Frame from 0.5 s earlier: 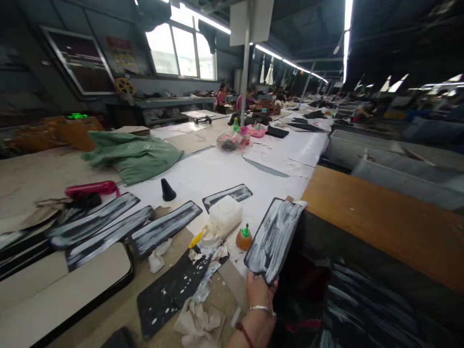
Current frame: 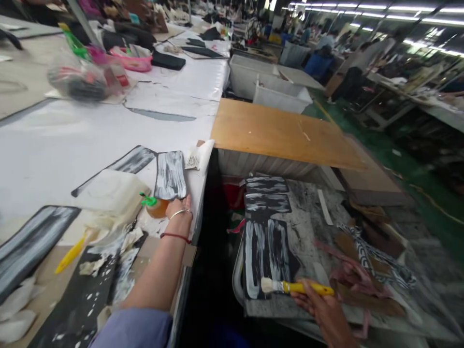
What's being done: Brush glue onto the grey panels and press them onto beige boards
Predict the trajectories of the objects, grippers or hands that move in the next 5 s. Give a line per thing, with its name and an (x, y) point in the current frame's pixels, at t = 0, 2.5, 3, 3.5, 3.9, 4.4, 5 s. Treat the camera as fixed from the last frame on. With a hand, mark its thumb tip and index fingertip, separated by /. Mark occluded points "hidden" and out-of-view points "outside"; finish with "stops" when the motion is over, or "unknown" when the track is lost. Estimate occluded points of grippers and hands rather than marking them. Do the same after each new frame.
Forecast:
yellow-handled glue brush: (296, 287) hidden hidden outside hidden outside outside
grey panel: (171, 176) hidden hidden hidden hidden (128, 218) (128, 218)

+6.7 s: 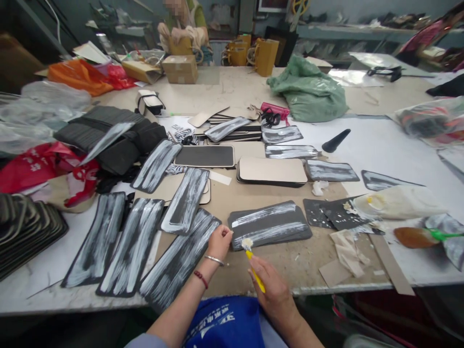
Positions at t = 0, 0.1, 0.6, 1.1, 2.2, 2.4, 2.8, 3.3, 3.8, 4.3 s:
yellow-handled glue brush: (253, 264) (248, 265) (255, 225) (278, 229) (299, 219) (276, 229) (292, 237) (288, 225) (287, 226) (308, 243)
right hand: (256, 274)/(247, 260) (254, 274)/(245, 262) (259, 222)/(258, 222) (280, 227)/(279, 228) (296, 218)/(290, 212) (281, 232)/(272, 224) (295, 243)/(288, 233) (287, 226)/(283, 224) (288, 228)/(284, 226) (310, 243)/(307, 242)

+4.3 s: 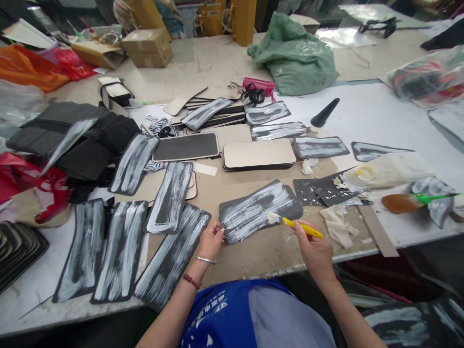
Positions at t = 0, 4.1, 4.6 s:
yellow-handled glue brush: (296, 225) hidden (367, 177)
grey panel: (257, 211) hidden (127, 212)
stack of beige boards: (258, 153) (267, 163) (276, 231)
right hand: (298, 226)/(295, 224) (262, 159)/(260, 151) (277, 221)/(269, 218)

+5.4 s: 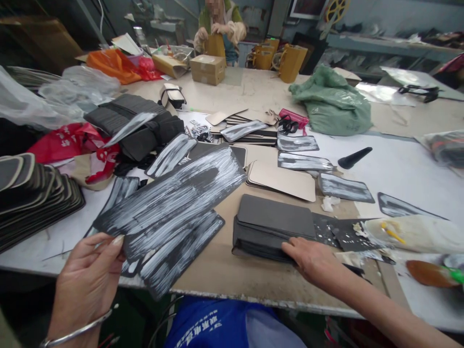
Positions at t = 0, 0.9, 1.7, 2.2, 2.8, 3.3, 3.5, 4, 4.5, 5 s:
grey panel: (176, 199) (198, 213) (274, 238) (271, 266) (271, 259) stops
stack of beige boards: (274, 251) (271, 269) stops
stack of grey panels: (272, 239) (285, 208) stops
left hand: (127, 243)/(110, 238) (148, 243)/(134, 237) (221, 225)/(218, 223) (230, 232)/(232, 234) (236, 236)/(233, 233) (235, 238)/(233, 236) (235, 238)/(232, 235) (233, 238)/(233, 237) stops
right hand: (296, 253)/(288, 254) (274, 239)/(270, 232) (345, 272)/(333, 268) (326, 285)/(325, 280) (317, 270)/(319, 268) (316, 269)/(318, 268) (317, 269)/(319, 269) (314, 267)/(316, 267) stops

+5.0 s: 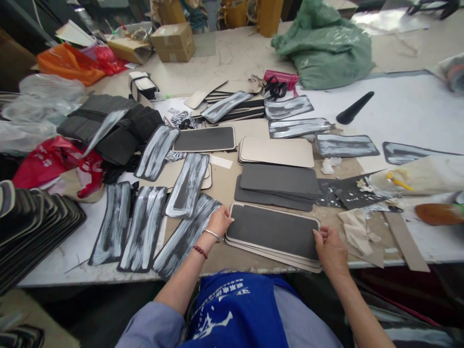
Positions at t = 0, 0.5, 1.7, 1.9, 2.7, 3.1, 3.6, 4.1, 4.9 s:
left hand: (229, 220)/(228, 217) (231, 220)/(226, 218) (224, 217)/(223, 219) (254, 231)/(256, 221) (272, 241)/(277, 225) (273, 242)/(274, 220) (238, 216)/(229, 201) (236, 217)/(228, 203) (234, 220)/(229, 205)
right hand: (314, 230)/(318, 230) (316, 232)/(317, 230) (315, 230)/(316, 229) (315, 229)/(316, 229) (331, 233)/(330, 231) (283, 226)/(288, 211) (284, 226)/(287, 210) (316, 227)/(319, 214) (319, 230)/(318, 220)

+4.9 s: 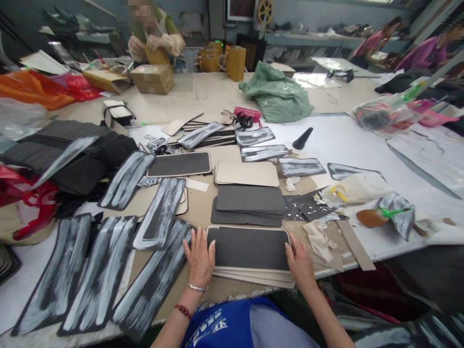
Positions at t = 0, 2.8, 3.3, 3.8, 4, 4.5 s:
grey panel: (249, 248) hidden hidden (242, 232) (242, 231) (247, 220)
beige board: (249, 249) hidden hidden (242, 232) (242, 232) (247, 221)

